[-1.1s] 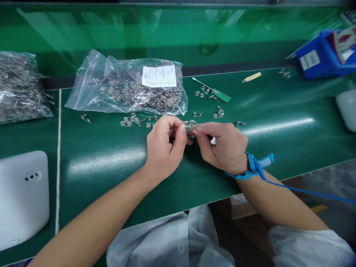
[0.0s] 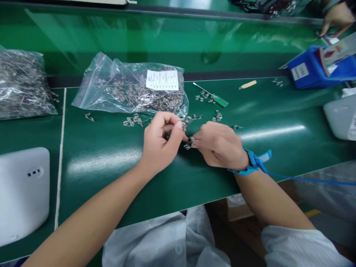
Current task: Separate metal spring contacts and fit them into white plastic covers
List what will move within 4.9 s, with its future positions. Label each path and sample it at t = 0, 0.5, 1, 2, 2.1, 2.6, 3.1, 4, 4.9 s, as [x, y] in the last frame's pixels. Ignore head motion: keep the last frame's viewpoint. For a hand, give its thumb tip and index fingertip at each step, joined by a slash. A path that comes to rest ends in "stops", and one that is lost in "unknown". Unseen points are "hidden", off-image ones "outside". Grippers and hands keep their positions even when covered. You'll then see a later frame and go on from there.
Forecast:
tangled bunch of metal spring contacts: [186, 124] [192, 132] [197, 128] [200, 129] [199, 126] [199, 126] [192, 122] [189, 129] [186, 131]
left hand: [183, 123]/[178, 127] [191, 131]/[193, 130] [194, 134]/[198, 129] [194, 134]/[197, 134] [193, 133]/[194, 134] [194, 134]/[194, 129] [194, 129]/[181, 130] [198, 133]/[183, 130] [197, 132]/[193, 125]
right hand: [194, 143]/[192, 150] [194, 132]/[194, 131] [209, 123]/[213, 122] [198, 137]/[208, 123] [200, 132]/[210, 122] [204, 128]/[207, 129] [190, 139]/[199, 109] [193, 140]/[198, 120] [200, 142]/[195, 137]

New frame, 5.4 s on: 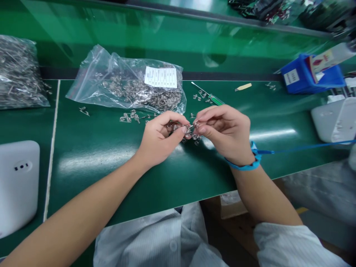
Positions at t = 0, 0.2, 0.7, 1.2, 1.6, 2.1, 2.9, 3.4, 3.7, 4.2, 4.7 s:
tangled bunch of metal spring contacts: [188, 130] [188, 133] [187, 132] [189, 133] [190, 132] [190, 135] [197, 133] [194, 125] [197, 123] [196, 125] [190, 128]
left hand: [192, 128]/[189, 127] [190, 128]/[188, 127] [189, 129]/[188, 130] [188, 127]/[184, 131] [185, 125]/[180, 131] [195, 141]/[198, 131] [191, 133]/[194, 136] [189, 130]/[187, 129] [186, 129]/[191, 130] [190, 132]/[194, 130] [184, 128]/[185, 129]
right hand: [195, 132]/[201, 120] [194, 131]/[198, 118] [193, 130]/[200, 120] [194, 129]/[197, 120] [199, 124]/[198, 113] [199, 132]/[202, 124] [195, 137]/[200, 124] [203, 127]/[209, 121] [204, 124]/[207, 121] [207, 125]/[209, 122] [197, 128]/[204, 119]

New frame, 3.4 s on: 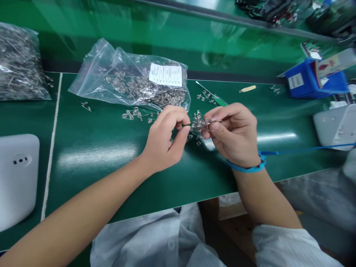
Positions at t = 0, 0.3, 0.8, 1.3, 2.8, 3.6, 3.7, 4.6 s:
tangled bunch of metal spring contacts: [199, 124] [202, 123] [201, 124] [195, 127] [194, 130] [197, 138] [195, 141] [192, 132]
left hand: [194, 129]/[192, 128] [191, 128]/[196, 130] [195, 132]/[199, 129] [189, 127]/[191, 128] [192, 131]/[192, 134] [199, 130]/[189, 137] [202, 133]/[189, 139] [189, 134]/[196, 131]
right hand: [208, 127]/[215, 121] [210, 123]/[212, 121] [213, 124]/[214, 122] [202, 128]/[210, 118] [201, 129]/[198, 126] [202, 132]/[208, 128] [203, 135]/[208, 132] [208, 128]/[205, 121]

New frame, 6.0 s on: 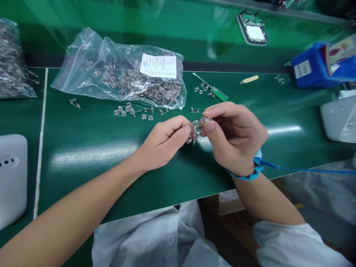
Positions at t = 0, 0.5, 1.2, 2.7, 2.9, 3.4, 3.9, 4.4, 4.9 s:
tangled bunch of metal spring contacts: [195, 131] [194, 132] [189, 128] [189, 133] [189, 134] [187, 134] [183, 135] [185, 135] [186, 135]
left hand: [194, 126]/[190, 141] [201, 126]/[195, 132] [194, 132]/[189, 130] [191, 141]/[192, 133] [199, 147]/[197, 131] [208, 148]/[193, 129] [210, 151]/[186, 133] [209, 149]/[192, 132] [206, 145]/[200, 131]
right hand: [207, 124]/[205, 117] [205, 128]/[192, 132] [203, 122]/[200, 114] [201, 130]/[200, 121] [202, 128]/[202, 119] [200, 131]/[199, 124] [200, 129]/[200, 126] [201, 127]/[201, 130] [200, 128]/[198, 131]

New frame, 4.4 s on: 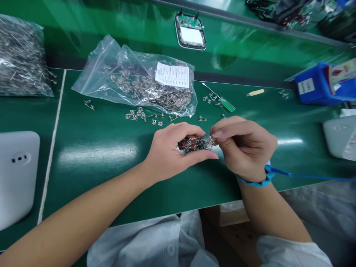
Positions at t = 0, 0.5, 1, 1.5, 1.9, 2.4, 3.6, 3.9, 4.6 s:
tangled bunch of metal spring contacts: [198, 143] [200, 143] [203, 143] [203, 142] [207, 141] stops
left hand: [223, 159]/[205, 141] [221, 155]/[214, 141] [208, 138]/[211, 131] [204, 140]/[207, 136] [198, 138]/[205, 137] [198, 140]/[204, 137] [191, 137]/[195, 144] [192, 136]/[195, 144] [192, 134]/[195, 143]
right hand: [214, 136]/[215, 139] [213, 137]/[212, 141] [214, 141]/[213, 139] [217, 138]/[215, 135] [216, 138]/[214, 133] [218, 140]/[215, 138] [219, 136]/[215, 133] stops

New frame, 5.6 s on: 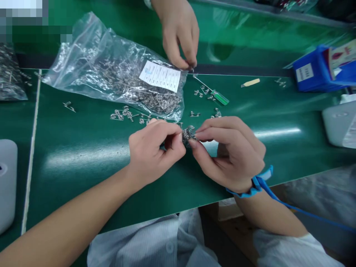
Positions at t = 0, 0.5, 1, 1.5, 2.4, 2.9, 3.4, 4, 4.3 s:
tangled bunch of metal spring contacts: [189, 135] [188, 134] [189, 130] [190, 130] [167, 127] [171, 136] [184, 128] [187, 134] [187, 137]
left hand: [179, 133]/[181, 141] [177, 132]/[180, 138] [179, 134]/[184, 136] [180, 134]/[185, 136] [162, 118]/[166, 123] [171, 126]/[172, 131] [185, 134]/[187, 124] [183, 132]/[182, 137] [184, 135]/[184, 142]
right hand: [193, 140]/[196, 141] [191, 142]/[193, 140] [196, 133]/[199, 132] [201, 131]/[200, 129] [222, 127]/[221, 128] [203, 129]/[205, 111] [191, 131]/[184, 127] [197, 132]/[192, 139] [189, 137]/[188, 133]

